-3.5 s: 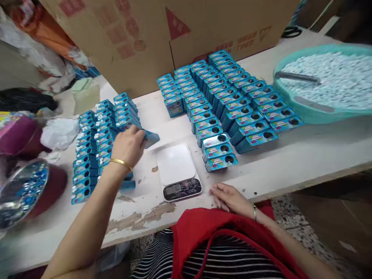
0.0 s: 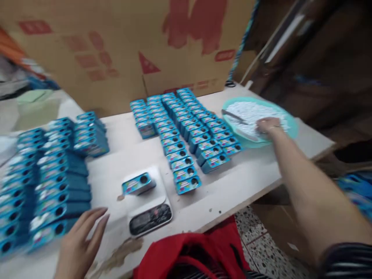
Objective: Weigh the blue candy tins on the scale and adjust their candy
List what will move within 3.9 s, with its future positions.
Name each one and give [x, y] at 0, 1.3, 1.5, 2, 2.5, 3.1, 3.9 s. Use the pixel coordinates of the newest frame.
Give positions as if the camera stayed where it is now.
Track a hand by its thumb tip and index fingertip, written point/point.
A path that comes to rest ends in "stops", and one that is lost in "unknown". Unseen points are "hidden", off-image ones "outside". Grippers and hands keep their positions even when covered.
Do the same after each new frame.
few white candies: hidden hidden hidden [156, 191] hidden hidden [196, 232]
left hand: [106, 224]/[108, 214] [104, 253]/[108, 242] [106, 250]/[110, 240] [111, 244]/[115, 237] [112, 239]/[117, 231] [114, 235]/[119, 228] [137, 201]/[136, 184]

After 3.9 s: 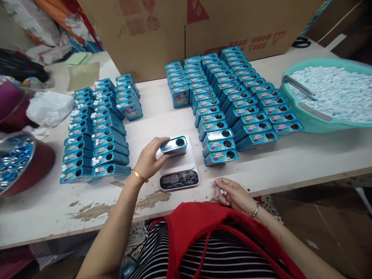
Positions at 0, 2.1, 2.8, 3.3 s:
blue candy tin: [174, 146] [179, 100] stops
blue candy tin: [131, 110] [127, 106] [179, 150] [171, 145]
few white candies: [223, 192] hidden [225, 193] [211, 190]
left hand: [172, 154]/[172, 140] [130, 109]/[129, 105] [179, 151]/[179, 145] [147, 171]/[144, 168]

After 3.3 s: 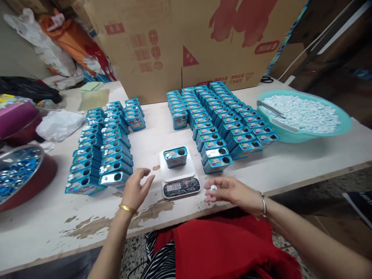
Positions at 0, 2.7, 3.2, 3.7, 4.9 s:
right hand: [207, 192]/[206, 188] [300, 98]/[296, 101] unknown

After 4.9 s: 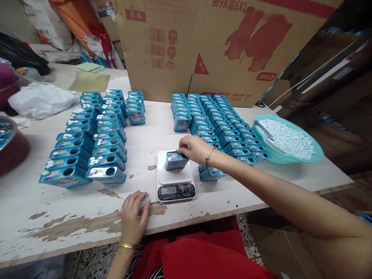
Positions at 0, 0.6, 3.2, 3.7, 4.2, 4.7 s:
handful of white candies: hidden hidden [259, 122] [240, 129] [220, 136] [196, 144]
right hand: [178, 150]/[181, 152] [184, 141]/[174, 138] [252, 120]/[253, 122] [186, 151]/[183, 153] [187, 156]/[179, 153] [192, 146]/[190, 145]

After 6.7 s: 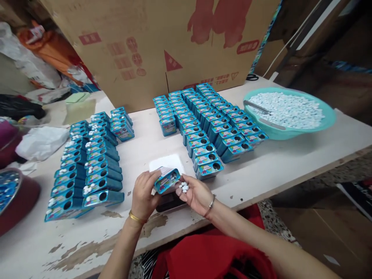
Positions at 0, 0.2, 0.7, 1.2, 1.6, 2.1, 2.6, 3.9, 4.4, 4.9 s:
blue candy tin: [167, 181] [161, 152] [167, 132] [170, 133] stops
blue candy tin: [124, 132] [124, 132] [124, 132] [122, 132] [154, 153] [166, 171] stops
handful of white candies: [184, 187] [192, 196] [205, 209] [205, 207] [204, 206] [206, 212] [193, 175] hidden hidden hidden
left hand: [161, 187]/[163, 174] [164, 157]/[157, 149] [168, 135]/[162, 129] [125, 134]/[125, 132] [152, 152]/[148, 151] [159, 171]/[152, 162] [147, 222]/[142, 212] [149, 223]/[143, 213] [149, 221]/[143, 212] [149, 220]/[142, 210]
right hand: [180, 175]/[179, 180] [184, 187]/[182, 187] [199, 197]/[192, 201] [197, 198]/[192, 203] [201, 195]/[198, 202] [202, 216]/[198, 209] [181, 184]/[183, 178] [169, 164]/[166, 162] [266, 119]/[284, 121] [275, 127]/[281, 124]

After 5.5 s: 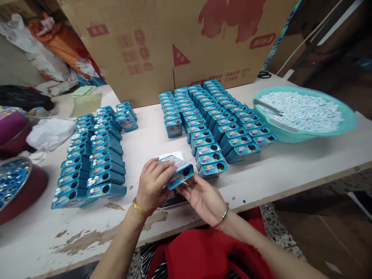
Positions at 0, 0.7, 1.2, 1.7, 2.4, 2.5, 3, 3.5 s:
blue candy tin: [178, 174] [168, 168] stops
left hand: [173, 178]/[177, 168] [172, 173]/[164, 163] [146, 173]/[143, 163] [156, 172]/[152, 161] [159, 180]/[153, 162] [155, 181]/[150, 166] [154, 179]/[148, 163] [161, 179]/[153, 157]
right hand: [190, 170]/[185, 172] [196, 183]/[197, 181] [213, 193]/[214, 198] [213, 192]/[212, 197] [169, 161]/[171, 164] [177, 164]/[176, 167] [206, 200]/[212, 211] [207, 200]/[211, 209]

